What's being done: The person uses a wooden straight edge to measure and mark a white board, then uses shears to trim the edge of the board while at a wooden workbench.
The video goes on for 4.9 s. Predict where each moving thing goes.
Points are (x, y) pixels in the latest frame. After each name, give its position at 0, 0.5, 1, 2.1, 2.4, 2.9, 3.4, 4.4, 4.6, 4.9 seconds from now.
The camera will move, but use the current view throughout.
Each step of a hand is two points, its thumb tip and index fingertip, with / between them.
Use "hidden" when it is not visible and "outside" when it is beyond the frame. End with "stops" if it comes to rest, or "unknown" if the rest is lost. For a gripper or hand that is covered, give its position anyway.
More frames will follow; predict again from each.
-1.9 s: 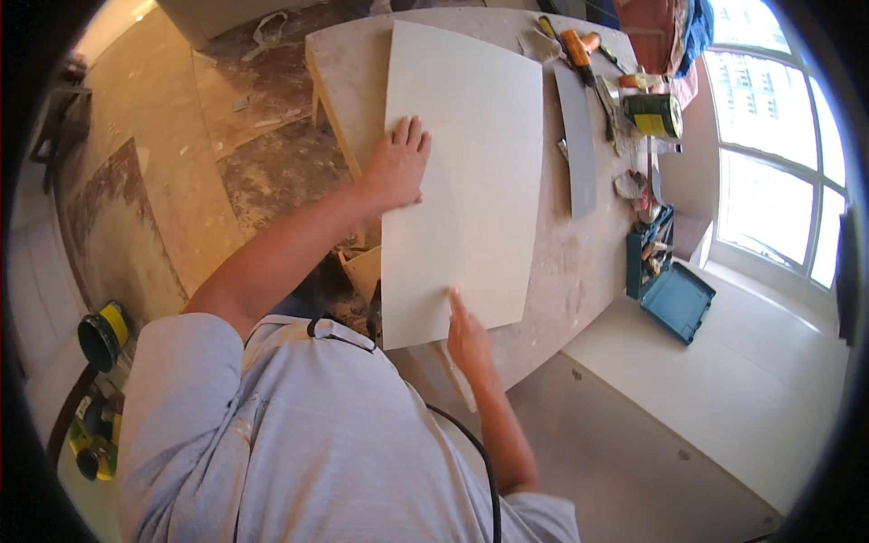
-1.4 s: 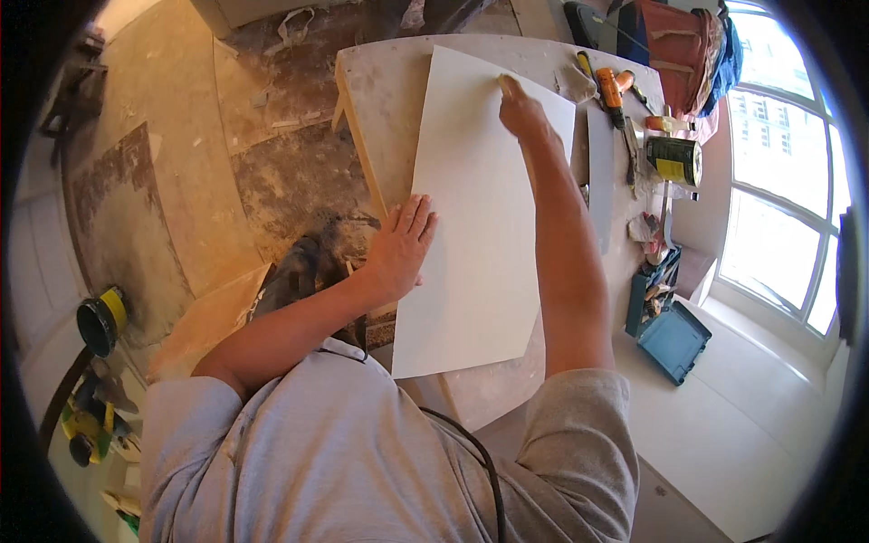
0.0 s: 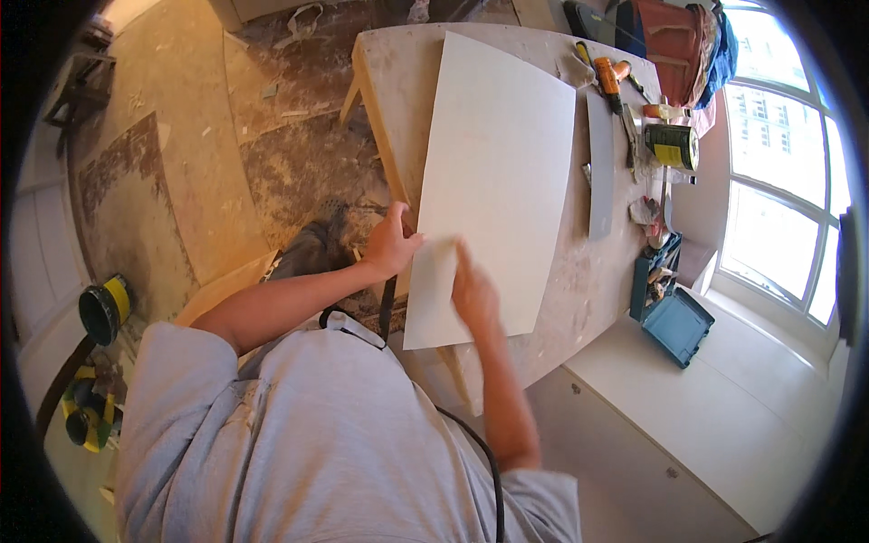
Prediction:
wooden straight edge: hidden hidden hidden hidden hidden hidden hidden (542, 278) (532, 290) (494, 390)
left hand: (420, 235)/(408, 202) (425, 240)/(412, 239) (422, 237)/(414, 239) (426, 239)/(415, 236) (426, 254)/(415, 250) (426, 259)/(415, 257) (427, 259)/(414, 254) (427, 254)/(416, 247) stops
right hand: (460, 265)/(465, 234) (470, 126)/(468, 101) (444, 248)/(444, 214) (444, 337)/(452, 308) (513, 212)/(516, 189) (522, 202)/(528, 179) (538, 211)/(540, 192) (536, 212)/(539, 190) (531, 218)/(534, 197) (495, 321)/(503, 296)

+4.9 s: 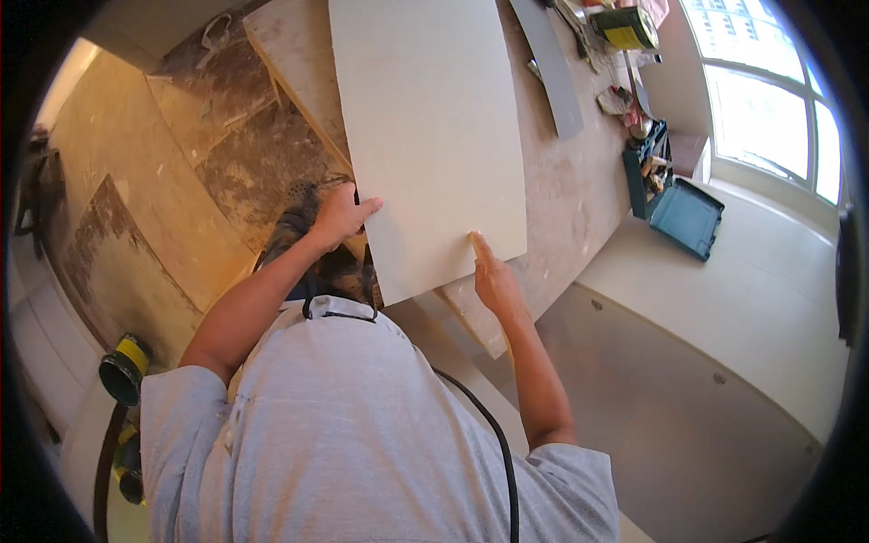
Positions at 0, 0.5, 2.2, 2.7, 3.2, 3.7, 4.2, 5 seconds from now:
wooden straight edge: (500, 326) (515, 105) hidden hidden hidden hidden hidden hidden
right hand: (479, 251)/(480, 222) (480, 40)/(478, 25) (494, 102)/(480, 84) (462, 252)/(457, 223) (427, 53)/(420, 34) (424, 203)/(416, 172) (410, 214)/(407, 181) (506, 166)/(502, 143)

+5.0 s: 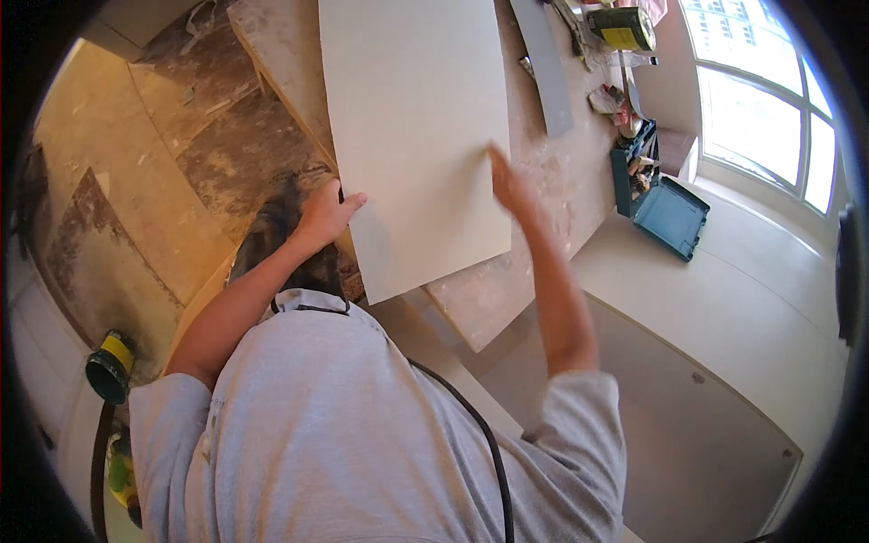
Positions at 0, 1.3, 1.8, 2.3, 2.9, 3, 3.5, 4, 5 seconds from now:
wooden straight edge: hidden (476, 332) (533, 317) (362, 193) (496, 174) (530, 201) (527, 239) (534, 119) (572, 71)
left hand: (364, 193)/(349, 194) (357, 205)/(353, 205) (348, 236)/(339, 201) (432, 310)/(442, 278) (383, 233)/(370, 190) (323, 208)/(319, 178) (200, 212)/(202, 218) (183, 260)/(181, 263) (278, 122)/(274, 126)
right hand: (494, 163)/(490, 139) (542, 296)/(563, 288) (623, 311)/(646, 298) (435, 323)/(496, 261) (488, 288)/(491, 286) (498, 288)/(497, 287) (495, 294)/(497, 292) (522, 181)/(524, 182) (403, 278)/(392, 272)

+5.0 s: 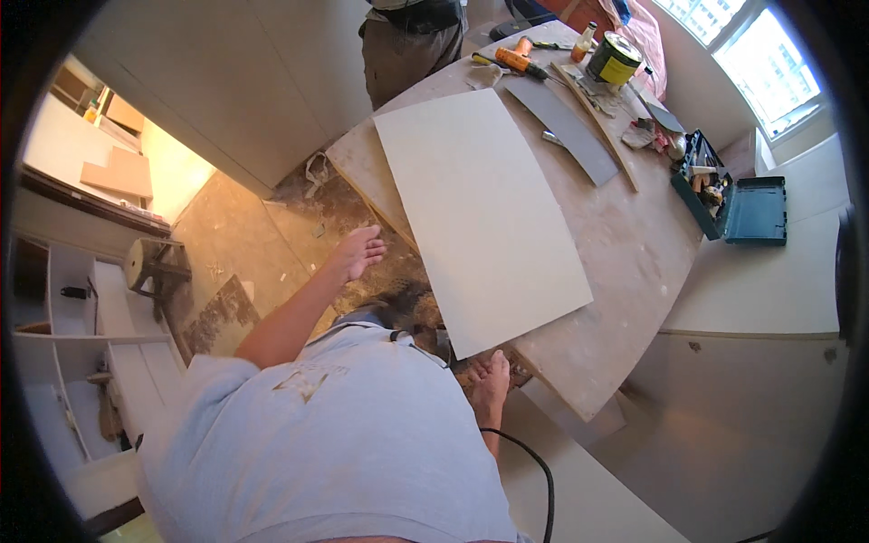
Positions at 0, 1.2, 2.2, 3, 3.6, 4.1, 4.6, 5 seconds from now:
white laminated board: (482, 217) (483, 193) (504, 188) (485, 246) (464, 273) (462, 275) (482, 269) (489, 270)
left hand: (374, 223)/(374, 229) (391, 69)/(423, 65) (391, 1)/(403, 16) (477, 52)/(475, 72) (511, 120)/(500, 113) (460, 103)/(445, 96) (397, 219)/(407, 231) (411, 228)/(411, 234)
right hand: (499, 349)/(492, 347) (542, 355)/(530, 349) (549, 354)/(578, 349) (554, 359)/(546, 361) (517, 376)/(510, 378) (527, 382)/(519, 384) (514, 403)/(503, 394) (502, 394)/(497, 391)

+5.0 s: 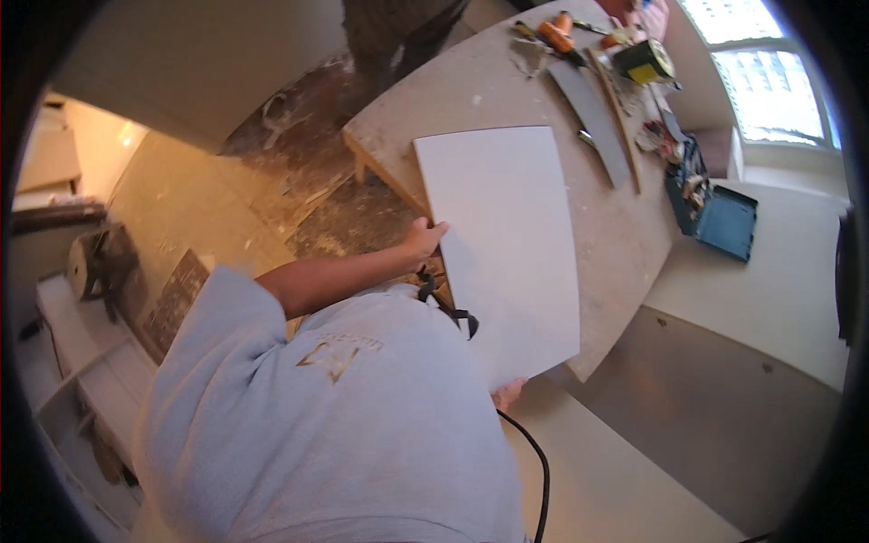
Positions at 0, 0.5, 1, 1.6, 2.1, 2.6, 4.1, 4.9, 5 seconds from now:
white laminated board: (505, 251) (502, 246) (481, 249) (455, 218) (443, 195) (455, 184) (452, 185) (438, 177) (437, 173)
left hand: (447, 221)/(443, 225) (444, 223)/(440, 228) (427, 248)/(429, 250) (403, 300)/(423, 299) (435, 293)/(461, 291) (469, 281)/(484, 283) (350, 245)/(347, 234) (335, 236)/(334, 235) (329, 238)/(320, 238)
right hand: (525, 368)/(514, 362) (528, 374)/(514, 369) (557, 369)/(540, 360) (596, 221)/(583, 231) (584, 139)/(576, 137) (589, 203)/(588, 197) (539, 275)/(541, 270) (593, 299)/(591, 296) (604, 295)/(602, 293)

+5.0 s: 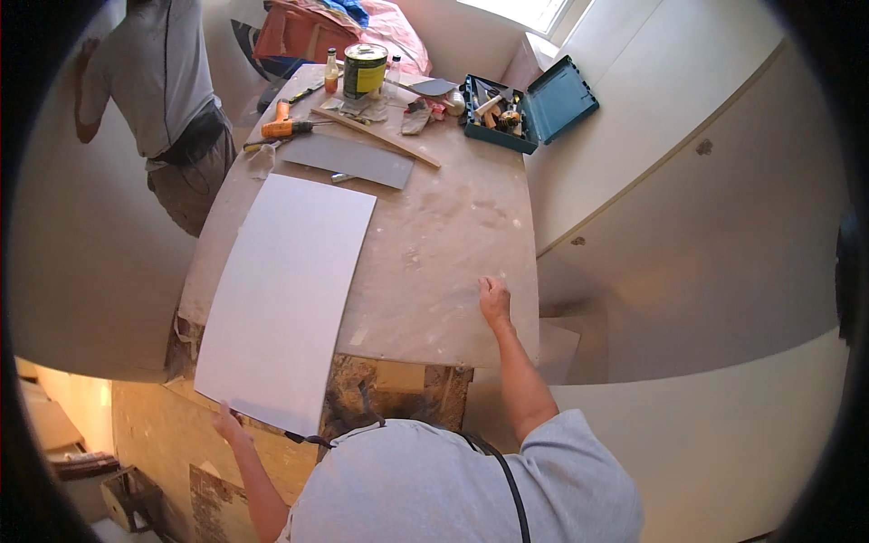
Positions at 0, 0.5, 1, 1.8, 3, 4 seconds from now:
yellow-handled shears: hidden hidden hidden (521, 119) (512, 115) (504, 94)
left hand: (221, 396)/(221, 400) (401, 293)/(392, 270) (442, 207)/(431, 188) (437, 209)/(423, 189) (439, 212)/(423, 194) (441, 206)/(425, 185)
right hand: (482, 277)/(481, 277) (491, 265)/(495, 261) (488, 276)/(497, 270) (528, 108)/(523, 111) (510, 101)/(510, 103) (550, 79)/(543, 80)

